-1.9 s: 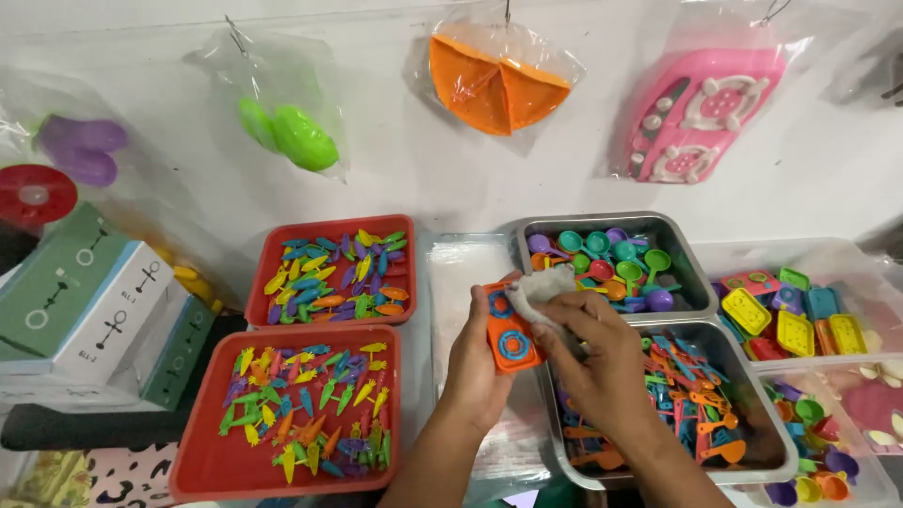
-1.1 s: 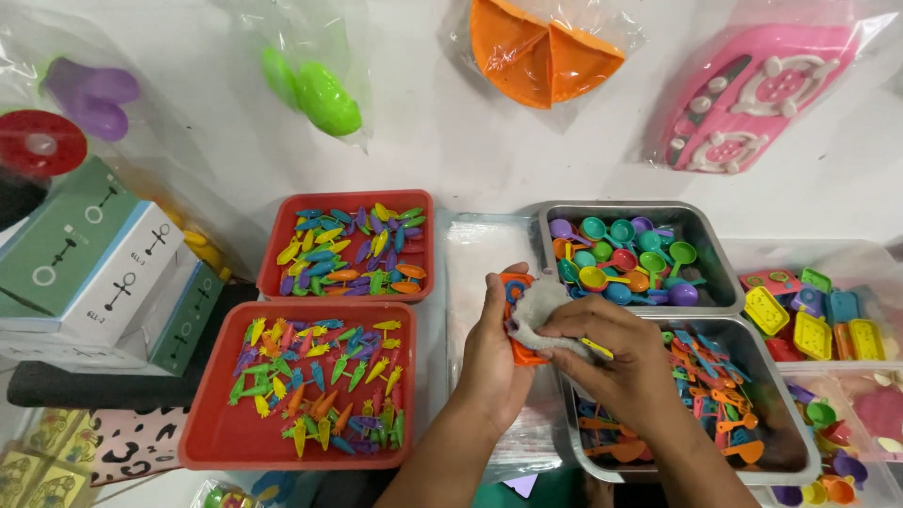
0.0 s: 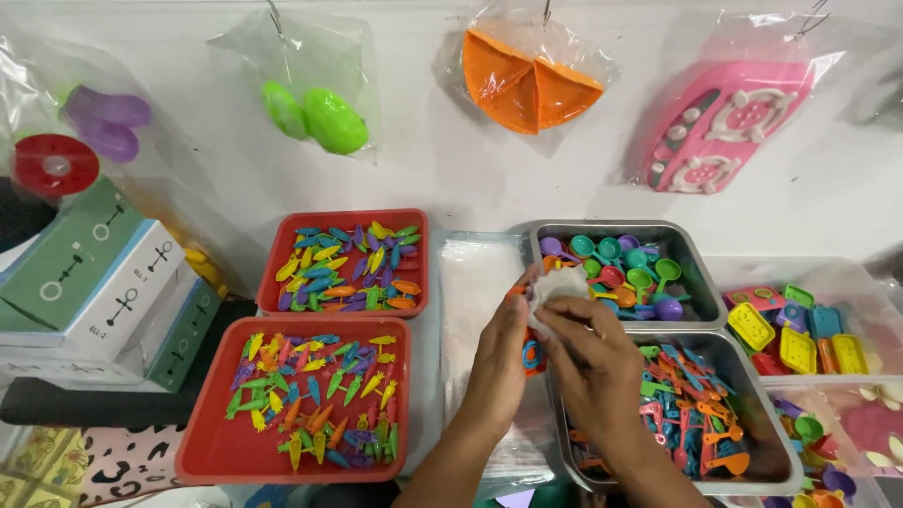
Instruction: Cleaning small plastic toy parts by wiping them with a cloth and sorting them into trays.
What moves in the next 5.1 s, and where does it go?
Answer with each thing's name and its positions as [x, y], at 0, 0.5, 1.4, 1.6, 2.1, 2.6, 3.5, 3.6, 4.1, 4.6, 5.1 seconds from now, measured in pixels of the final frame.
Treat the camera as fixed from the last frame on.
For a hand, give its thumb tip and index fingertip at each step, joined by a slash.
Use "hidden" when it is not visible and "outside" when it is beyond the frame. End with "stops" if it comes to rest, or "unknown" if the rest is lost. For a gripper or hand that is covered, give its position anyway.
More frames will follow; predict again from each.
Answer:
small orange toy stove with blue burners: [532, 347] [534, 355] [518, 303] [513, 310] [506, 323] [503, 303] [508, 325] [518, 330] [510, 324] [529, 355] [497, 326]
grey-white wiping cloth: [559, 292] [547, 300] [538, 322] [532, 323] [571, 345] [525, 308] [544, 315] [552, 342] [540, 295] [526, 330] [518, 293]
left hand: [517, 301]/[541, 273] [503, 306]/[547, 340] [496, 302]/[528, 267] [483, 296]/[528, 266] [465, 288]/[515, 256] [477, 297]/[517, 261] [478, 292]/[516, 264] [492, 296]/[535, 271] [471, 291]/[528, 277] [514, 304]/[531, 373] [462, 283]/[512, 287]
right hand: [547, 340]/[538, 313] [548, 337]/[538, 311] [532, 356]/[527, 335] [532, 377]/[512, 361] [605, 320]/[593, 290] [521, 363]/[511, 351] [538, 331]/[544, 316] [565, 320]/[573, 307] [540, 338]/[529, 318] [536, 334]/[527, 320] [533, 346]/[515, 303]

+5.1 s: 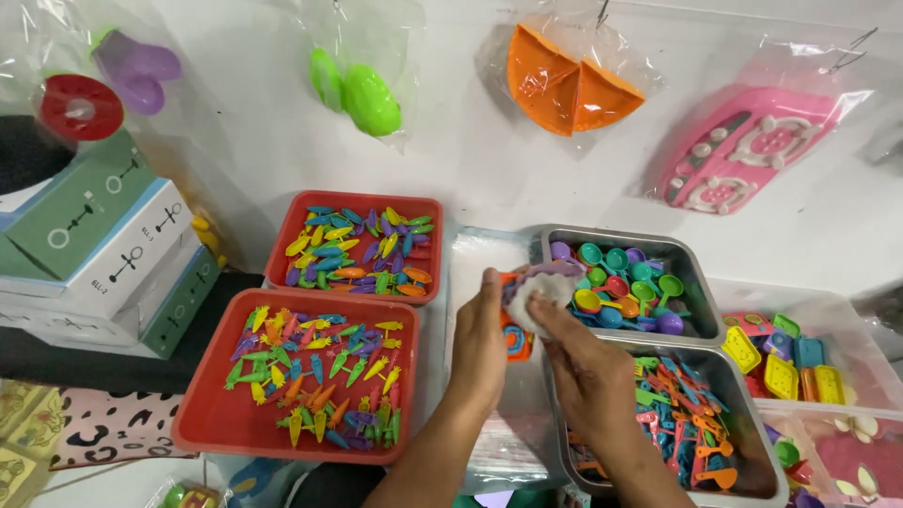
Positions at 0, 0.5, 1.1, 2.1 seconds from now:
small orange toy stove with blue burners: [515, 325] [474, 297] [533, 328] [536, 334]
grey-white wiping cloth: [540, 294] [505, 319] [532, 292] [566, 328]
left hand: [487, 278]/[531, 288] [434, 280]/[468, 254] [554, 313]/[559, 307] [528, 290]/[542, 272]
right hand: [549, 348]/[538, 303] [517, 385]/[495, 363] [546, 343]/[537, 297] [580, 323]/[571, 293]

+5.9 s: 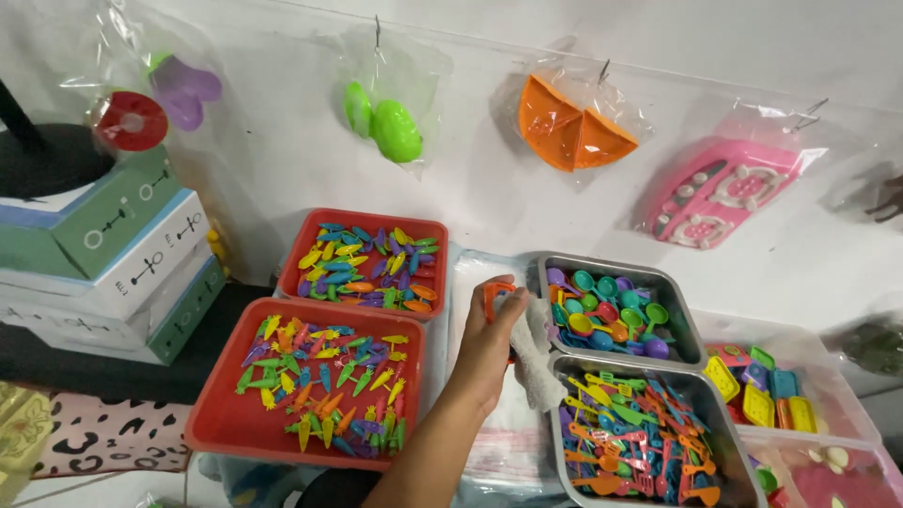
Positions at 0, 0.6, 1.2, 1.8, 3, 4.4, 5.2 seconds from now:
small orange toy stove with blue burners: [497, 303] [503, 328] [529, 319] [534, 362] [499, 330] [502, 311] [521, 323]
grey-white wiping cloth: [533, 356] [528, 324] [545, 331] [542, 333] [532, 349] [529, 333] [536, 321]
left hand: [520, 290]/[507, 278] [465, 288]/[517, 275] [501, 295]/[523, 283] [525, 309]/[541, 310] [482, 293]/[511, 263] [484, 283]/[504, 261] [511, 305]/[533, 274]
right hand: outside [530, 362]/[510, 339] [544, 373]/[533, 338] [553, 370]/[548, 332] [533, 383]/[530, 345] [530, 374]/[523, 349] [526, 373]/[530, 314]

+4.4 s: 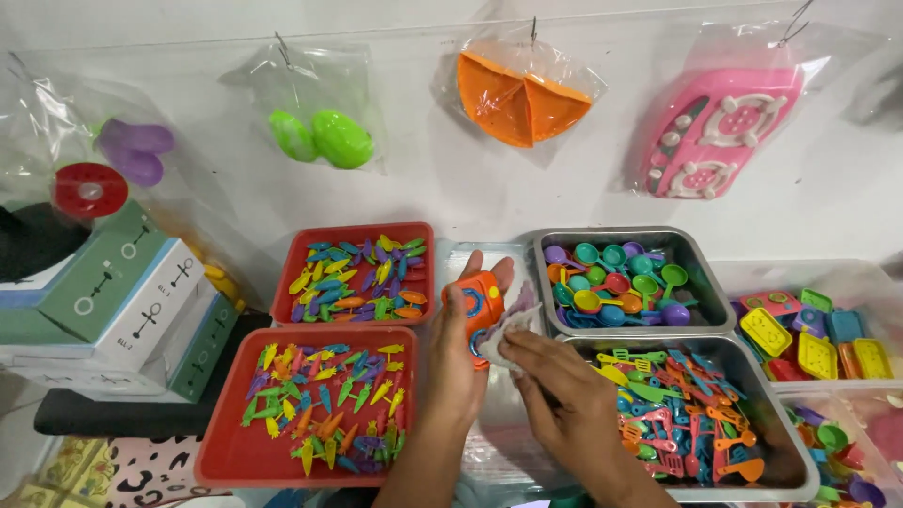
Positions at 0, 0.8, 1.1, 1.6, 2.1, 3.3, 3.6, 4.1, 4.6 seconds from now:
small orange toy stove with blue burners: [480, 313] [500, 323] [505, 328] [501, 328] [503, 324] [521, 321] [525, 329] [525, 323] [533, 358]
grey-white wiping cloth: [511, 333] [515, 319] [541, 357] [530, 361] [555, 390] [533, 343] [537, 345] [535, 348] [555, 366]
left hand: [449, 288]/[481, 258] [480, 307]/[511, 267] [489, 301]/[512, 271] [458, 307]/[486, 263] [470, 315]/[500, 264] [487, 302]/[538, 299] [482, 302]/[554, 294] [495, 302]/[555, 293] [513, 310]/[568, 307]
right hand: [517, 376]/[504, 351] [511, 376]/[507, 312] [580, 332]/[575, 315] [505, 387]/[524, 324] [561, 336]/[550, 323] [521, 377]/[515, 361] [521, 387]/[511, 376] [525, 363]/[518, 343] [539, 355]/[534, 336]

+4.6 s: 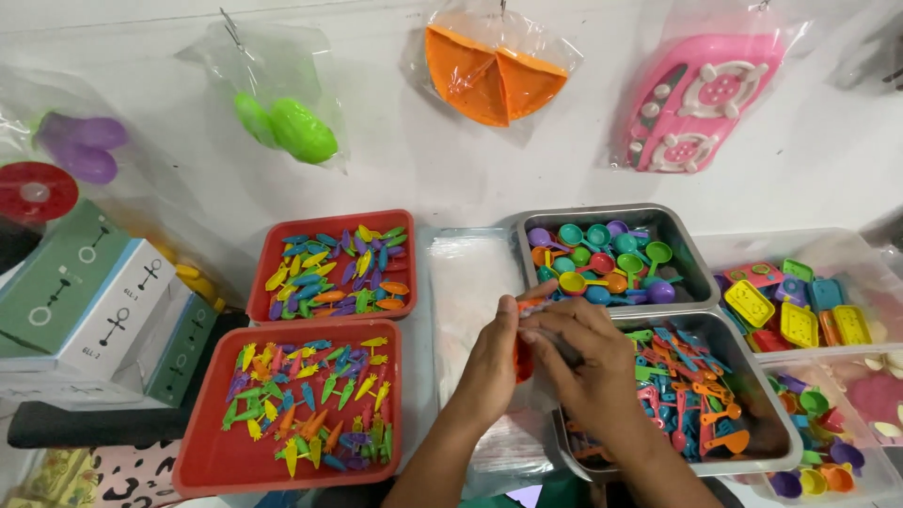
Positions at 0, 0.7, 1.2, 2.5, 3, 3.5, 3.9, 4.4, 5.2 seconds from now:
small orange toy stove with blue burners: [523, 346] [522, 334] [517, 341] [501, 323] [515, 315] [483, 314] [496, 317] [515, 310] [484, 313]
grey-white wiping cloth: [546, 353] [552, 347] [548, 344] [518, 351] [518, 340] [549, 358] [515, 337] [516, 372] [512, 365]
left hand: [502, 297]/[558, 292] [491, 296]/[546, 290] [494, 300]/[539, 302] [462, 288]/[521, 287] [480, 290]/[541, 288] [432, 277]/[501, 256] [458, 287]/[518, 268] [479, 294]/[539, 273] [440, 291]/[496, 260]
right hand: [530, 342]/[524, 324] [551, 328]/[550, 312] [548, 329]/[545, 315] [521, 348]/[515, 332] [513, 362]/[510, 349] [576, 323]/[577, 313] [509, 363]/[506, 347] [511, 375]/[507, 361] [515, 363]/[507, 351]

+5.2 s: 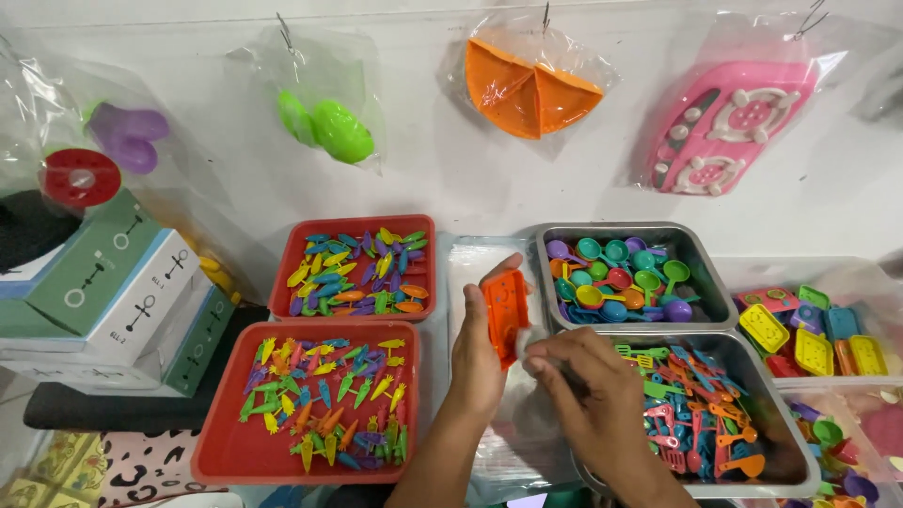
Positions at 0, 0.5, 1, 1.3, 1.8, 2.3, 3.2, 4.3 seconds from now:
small orange toy stove with blue burners: [506, 316] [512, 320] [525, 326] [533, 298] [549, 334] [538, 353] [531, 342] [482, 320]
grey-white wiping cloth: [532, 370] [529, 354] [536, 349] [542, 375] [583, 380] [565, 286] [558, 308] [520, 324]
left hand: [465, 292]/[519, 265] [473, 291]/[535, 272] [500, 292]/[544, 296] [519, 301]/[535, 278] [546, 320]/[548, 293] [516, 302]/[555, 282] [507, 304]/[538, 284] [432, 285]/[481, 259]
right hand: [535, 368]/[527, 355] [529, 367]/[527, 353] [535, 358]/[532, 347] [567, 341]/[550, 331] [586, 330]/[576, 305] [548, 340]/[545, 301] [556, 351]/[549, 317] [532, 368]/[519, 338]

